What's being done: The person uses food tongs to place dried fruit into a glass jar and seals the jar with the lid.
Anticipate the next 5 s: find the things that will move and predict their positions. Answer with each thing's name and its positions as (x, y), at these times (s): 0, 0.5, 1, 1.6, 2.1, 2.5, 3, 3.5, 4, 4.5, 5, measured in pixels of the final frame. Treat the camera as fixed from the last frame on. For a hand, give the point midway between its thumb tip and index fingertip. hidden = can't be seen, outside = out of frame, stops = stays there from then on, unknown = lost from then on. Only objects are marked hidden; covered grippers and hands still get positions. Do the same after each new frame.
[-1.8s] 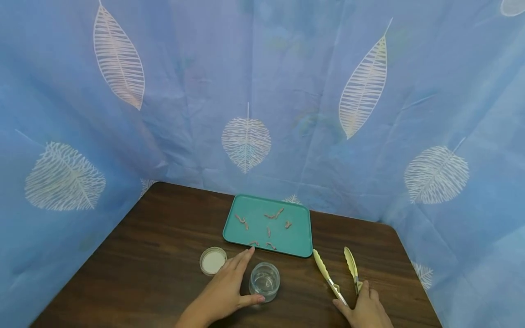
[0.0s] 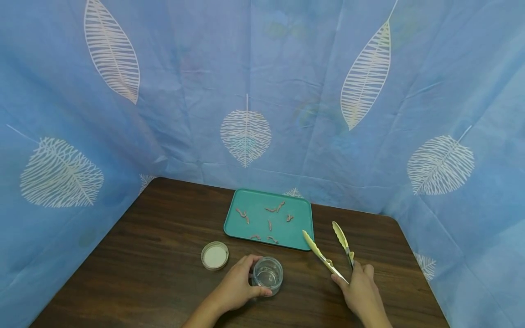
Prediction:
yellow-tipped metal tongs: (338, 259) (318, 246) (306, 239) (303, 237) (303, 238) (305, 242) (305, 255) (304, 277) (300, 297) (301, 297) (307, 295)
curled dried fruit strip: (290, 218) (290, 218) (290, 218) (287, 217) (286, 217) (287, 220) (283, 230) (277, 244) (269, 264) (264, 274) (264, 274)
right hand: (351, 269) (329, 257) (318, 252) (316, 250) (316, 251) (319, 257) (321, 272) (322, 295) (317, 313) (319, 312) (324, 308)

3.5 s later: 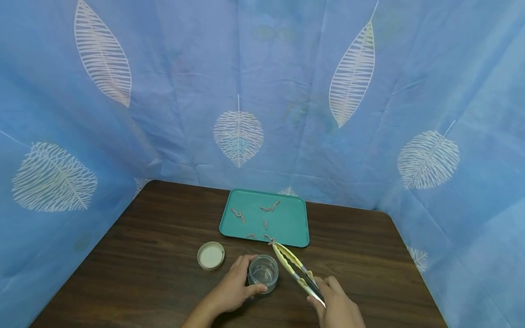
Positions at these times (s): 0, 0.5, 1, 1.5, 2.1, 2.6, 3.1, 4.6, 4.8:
yellow-tipped metal tongs: (299, 272) (295, 292) (296, 292) (302, 291) (319, 277) (325, 267) (317, 261) (291, 243) (291, 244)
curled dried fruit strip: (272, 241) (264, 262) (259, 271) stops
right hand: (316, 290) (312, 307) (314, 307) (318, 303) (337, 290) (340, 278) (329, 270) (306, 252) (306, 252)

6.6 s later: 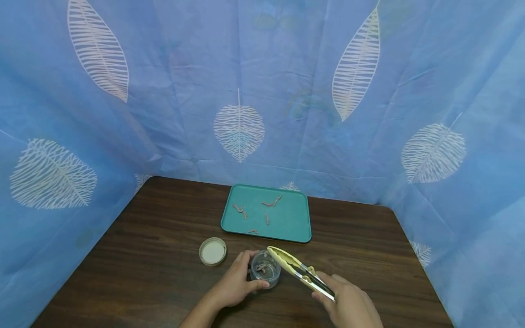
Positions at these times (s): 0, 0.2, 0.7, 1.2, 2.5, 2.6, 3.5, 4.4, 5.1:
yellow-tipped metal tongs: (303, 273) (301, 279) (304, 283) (307, 272) (292, 241) (291, 240) (285, 236) (286, 240) (292, 262)
dried fruit strip: (267, 252) (265, 259) (266, 271) hidden hidden hidden hidden hidden hidden
dried fruit strip: (267, 220) (267, 220) (267, 220) (267, 220) (267, 220) (267, 220) (266, 219) (264, 216) (266, 230)
right hand: (319, 286) (317, 293) (318, 294) (322, 280) (305, 249) (304, 249) (299, 246) (299, 250) (305, 272)

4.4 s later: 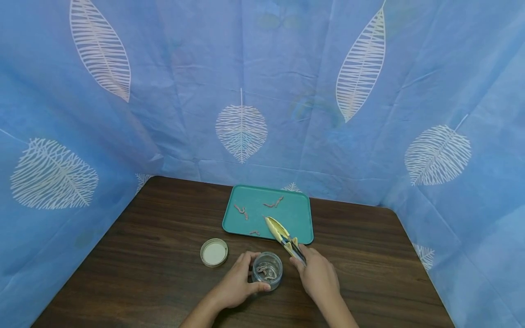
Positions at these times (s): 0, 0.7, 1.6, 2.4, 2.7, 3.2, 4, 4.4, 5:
yellow-tipped metal tongs: (288, 241) (294, 264) (301, 289) (305, 286) (307, 276) (307, 255) (289, 238) (285, 236) (281, 232)
dried fruit strip: (266, 218) (268, 232) (267, 253) hidden hidden hidden hidden hidden hidden
right hand: (301, 252) (307, 274) (316, 301) (319, 296) (321, 286) (324, 263) (304, 244) (299, 242) (297, 237)

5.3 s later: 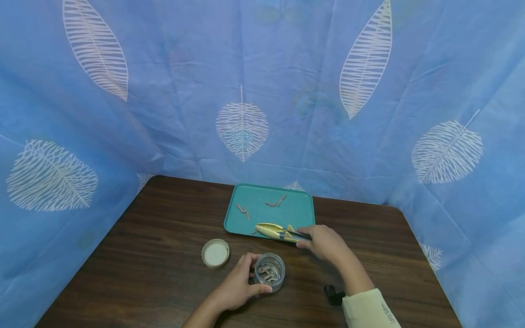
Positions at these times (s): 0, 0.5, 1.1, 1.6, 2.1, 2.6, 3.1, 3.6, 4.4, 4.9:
yellow-tipped metal tongs: (285, 233) (289, 233) (306, 245) (311, 264) (310, 281) (313, 281) (311, 260) (298, 244) (273, 228) (268, 228)
dried fruit strip: (255, 231) (259, 230) (271, 233) (269, 250) (265, 268) hidden hidden hidden hidden hidden
right hand: (302, 238) (306, 240) (322, 255) (328, 274) (328, 291) (328, 288) (324, 268) (311, 253) (286, 236) (283, 237)

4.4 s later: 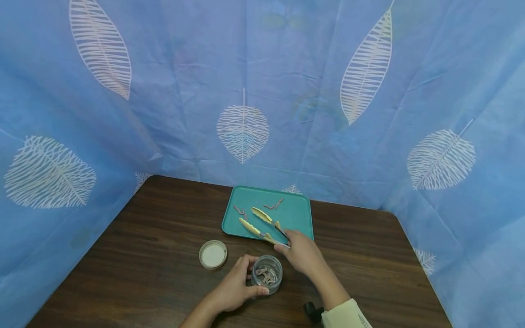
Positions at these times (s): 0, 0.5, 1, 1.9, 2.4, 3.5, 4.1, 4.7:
yellow-tipped metal tongs: (272, 231) (267, 230) (267, 231) (286, 245) (300, 270) (307, 300) (305, 290) (297, 267)
dried fruit strip: (245, 217) (245, 216) (245, 216) (260, 221) (267, 240) hidden hidden hidden
right hand: (285, 238) (281, 239) (282, 239) (302, 256) (315, 283) (321, 313) (318, 300) (310, 278)

